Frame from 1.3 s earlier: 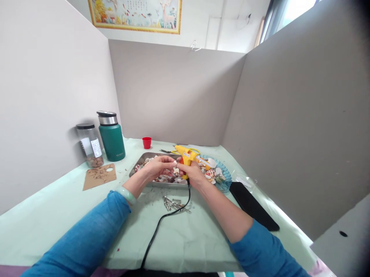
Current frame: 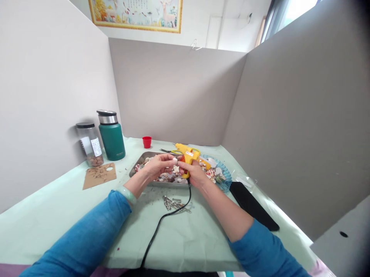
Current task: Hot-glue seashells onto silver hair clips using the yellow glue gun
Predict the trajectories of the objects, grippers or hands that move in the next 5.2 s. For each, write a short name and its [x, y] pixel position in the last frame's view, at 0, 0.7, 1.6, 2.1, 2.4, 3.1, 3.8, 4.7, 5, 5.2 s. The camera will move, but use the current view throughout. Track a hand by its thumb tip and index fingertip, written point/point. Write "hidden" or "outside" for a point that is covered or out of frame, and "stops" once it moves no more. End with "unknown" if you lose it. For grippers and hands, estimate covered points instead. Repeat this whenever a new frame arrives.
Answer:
yellow hot glue gun: [189, 155] [189, 155] [189, 155] [189, 155] [189, 155] [183, 158] [180, 159] stops
small white seashell: [175, 160] [175, 160] [174, 159] [174, 160] [176, 160] [163, 151] stops
left hand: [176, 163]/[175, 162] [178, 163]/[174, 163] [177, 162]/[174, 161] [177, 162]/[177, 161] [177, 162]/[177, 161] [166, 152]/[165, 152] stops
right hand: [178, 163]/[179, 160] [178, 163]/[178, 160] [178, 162]/[180, 158] [178, 162]/[179, 160] [179, 162]/[179, 161] [175, 162]/[174, 164] [172, 165]/[171, 168] [172, 165]/[172, 174] stops

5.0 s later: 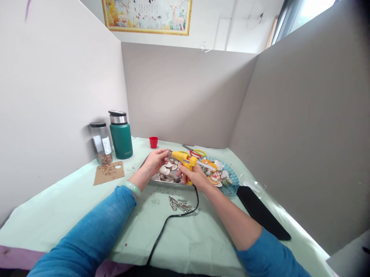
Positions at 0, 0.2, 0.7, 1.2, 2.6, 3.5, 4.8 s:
right hand: [178, 166]/[178, 175] [179, 166]/[178, 175] [178, 166]/[178, 175] [179, 165]/[179, 171] [180, 164]/[179, 168] [178, 166]/[178, 175] [179, 165]/[179, 169]

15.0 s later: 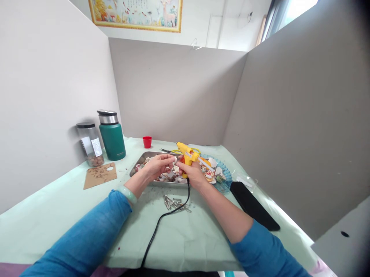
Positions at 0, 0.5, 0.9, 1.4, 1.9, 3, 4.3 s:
yellow hot glue gun: [188, 154] [187, 154] [188, 154] [190, 153] [191, 153] [230, 139] hidden
silver hair clip decorated with shells: [176, 168] [176, 169] [176, 168] [177, 167] [177, 167] [214, 154] hidden
left hand: [176, 159]/[175, 162] [176, 160]/[174, 163] [176, 159]/[175, 161] [178, 162]/[176, 160] [175, 159]/[176, 157] [200, 163]/[201, 163] [169, 167]/[171, 168]
right hand: [177, 162]/[180, 159] [176, 163]/[179, 160] [177, 163]/[179, 159] [178, 162]/[181, 158] [179, 160]/[182, 157] [216, 142]/[218, 142] unknown

